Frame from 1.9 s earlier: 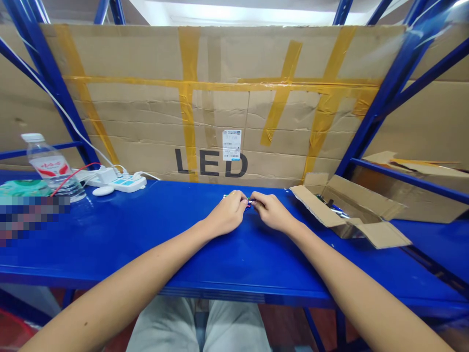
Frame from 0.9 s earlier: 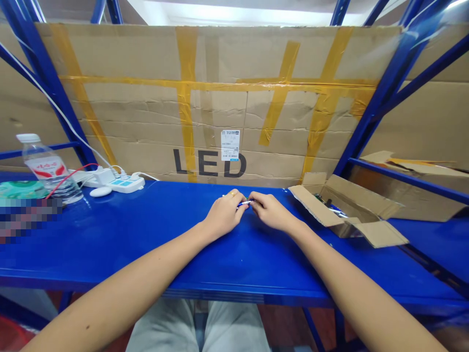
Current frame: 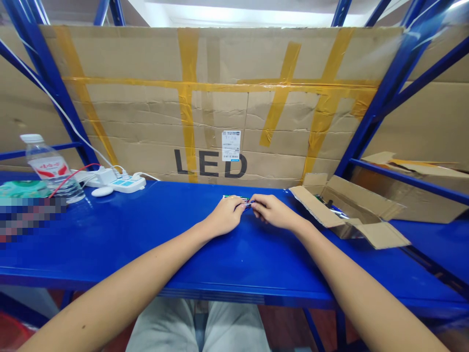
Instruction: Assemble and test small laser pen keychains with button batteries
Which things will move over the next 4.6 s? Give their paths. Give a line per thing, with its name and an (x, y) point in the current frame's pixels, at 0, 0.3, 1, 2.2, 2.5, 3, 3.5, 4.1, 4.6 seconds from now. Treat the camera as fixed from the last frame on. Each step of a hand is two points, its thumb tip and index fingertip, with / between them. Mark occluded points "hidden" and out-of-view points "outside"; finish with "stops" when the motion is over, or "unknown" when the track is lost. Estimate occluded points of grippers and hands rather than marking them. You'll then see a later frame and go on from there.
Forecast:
blue laser pen keychain: (244, 204) (244, 212) (247, 215) (249, 212) (250, 208) (249, 209) (247, 211) (248, 218) (249, 218)
left hand: (245, 204)/(249, 211) (251, 215)/(250, 215) (257, 215)/(247, 220) (249, 215)/(248, 217) (247, 211)/(246, 215) (246, 210)/(248, 214) (254, 213)/(256, 214) (253, 206)/(246, 216) (248, 212)/(242, 227)
right hand: (251, 204)/(254, 212) (250, 210)/(257, 218) (253, 212)/(260, 224) (254, 210)/(258, 223) (253, 209)/(257, 221) (253, 205)/(255, 219) (255, 210)/(262, 221) (253, 219)/(258, 230) (252, 217)/(264, 228)

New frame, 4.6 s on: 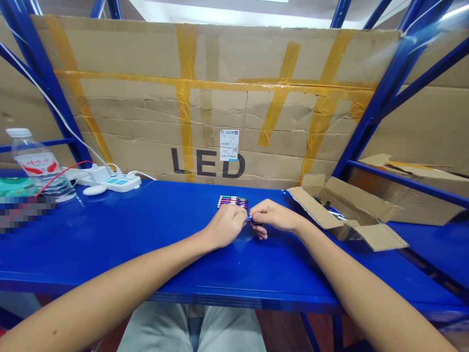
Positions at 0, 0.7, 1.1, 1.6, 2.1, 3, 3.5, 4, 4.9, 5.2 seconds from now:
blue laser pen keychain: (247, 219) (248, 215) (245, 213) (244, 212) (244, 212) (246, 209) (247, 207) (249, 210) (247, 206) (248, 204)
left hand: (246, 213)/(240, 228) (248, 219)/(244, 221) (249, 215)/(250, 220) (249, 215)/(248, 218) (250, 215)/(249, 217) (244, 212)/(246, 215) (247, 209)/(249, 213) (249, 205)/(250, 215) (247, 208)/(246, 214) (246, 206)/(245, 212)
right hand: (250, 217)/(262, 230) (250, 213)/(255, 227) (247, 210)/(254, 225) (248, 208)/(251, 223) (249, 209)/(254, 222) (248, 205)/(252, 219) (251, 204)/(252, 219) (252, 208)/(255, 220) (250, 199)/(254, 219) (248, 197)/(253, 218)

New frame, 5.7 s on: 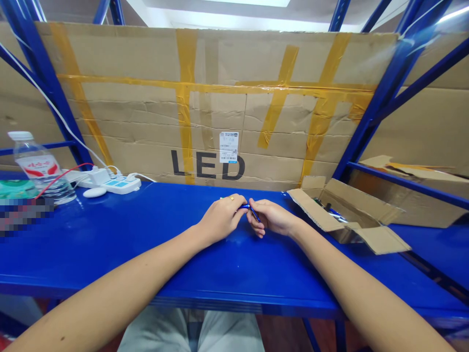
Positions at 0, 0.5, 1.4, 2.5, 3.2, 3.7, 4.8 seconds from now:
left hand: (246, 209)/(247, 209) (245, 210)/(246, 210) (245, 202)/(239, 200) (215, 174)/(236, 188) stops
right hand: (248, 198)/(251, 220) (244, 201)/(247, 217) (244, 211)/(242, 220) (243, 214)/(243, 221) stops

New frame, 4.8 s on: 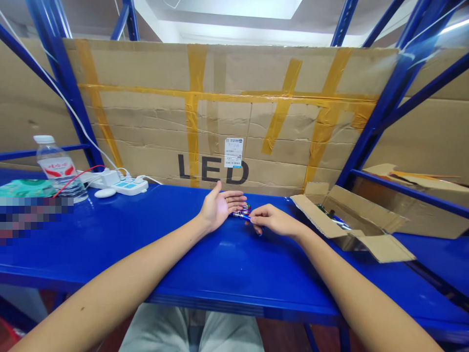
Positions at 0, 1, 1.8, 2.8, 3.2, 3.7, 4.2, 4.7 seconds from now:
blue laser pen keychain: (243, 217) (248, 213) (248, 212) (249, 208) (248, 207) (245, 208) (241, 200) (234, 199)
left hand: (220, 180)/(243, 193) (222, 180)/(243, 194) (221, 180)/(243, 194) (221, 181)/(243, 194) (221, 180)/(243, 194) (244, 209)/(246, 206) (234, 199)/(237, 198) (227, 197)/(229, 195)
right hand: (249, 220)/(251, 228) (253, 213)/(254, 222) (250, 211)/(256, 218) (254, 209)/(254, 214) (253, 210)/(254, 215) (247, 211)/(246, 213) (251, 204)/(250, 201) (241, 199)/(239, 200)

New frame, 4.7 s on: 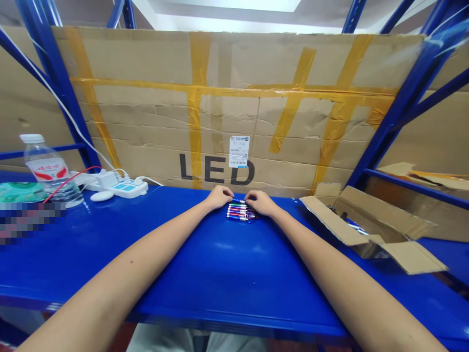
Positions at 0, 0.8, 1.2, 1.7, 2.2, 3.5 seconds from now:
left hand: (232, 199)/(234, 197) (227, 195)/(230, 199) (219, 199)/(221, 199) (219, 199)/(221, 200) (220, 199)/(221, 199) (243, 227)/(242, 226)
right hand: (247, 201)/(244, 202) (251, 195)/(246, 198) (267, 204)/(262, 203) (269, 206)/(262, 203) (269, 207)/(261, 203) (256, 229)/(255, 228)

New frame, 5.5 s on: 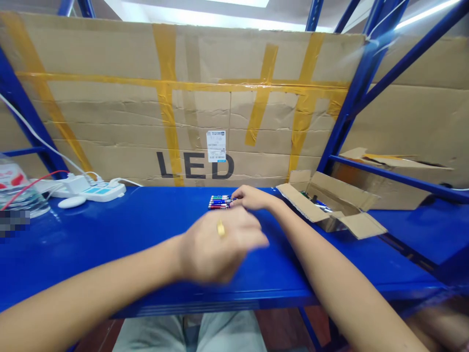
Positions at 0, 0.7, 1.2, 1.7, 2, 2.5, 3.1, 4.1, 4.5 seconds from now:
blue laser pen keychain: (226, 202) (220, 202) (222, 208) (221, 213) (216, 212) (214, 214) (215, 219) (212, 211) (208, 213)
pen end cap with keychain: hidden hidden hidden hidden hidden (225, 212) (227, 218) (231, 212) (237, 215)
left hand: (255, 257)/(264, 258) (221, 203)/(224, 197) (219, 209)/(220, 211) (216, 217)/(216, 218) (213, 217)/(215, 219) (217, 218)/(221, 216) (219, 226)/(222, 226) (214, 215)/(215, 214) (210, 221)/(208, 224)
right hand: (232, 206)/(235, 210) (219, 205)/(229, 210) (224, 212)/(226, 217) (229, 218)/(229, 219) (227, 213)/(227, 215) (229, 214)/(223, 218) (230, 225)/(226, 226) (232, 220)/(230, 220) (239, 220)/(241, 223)

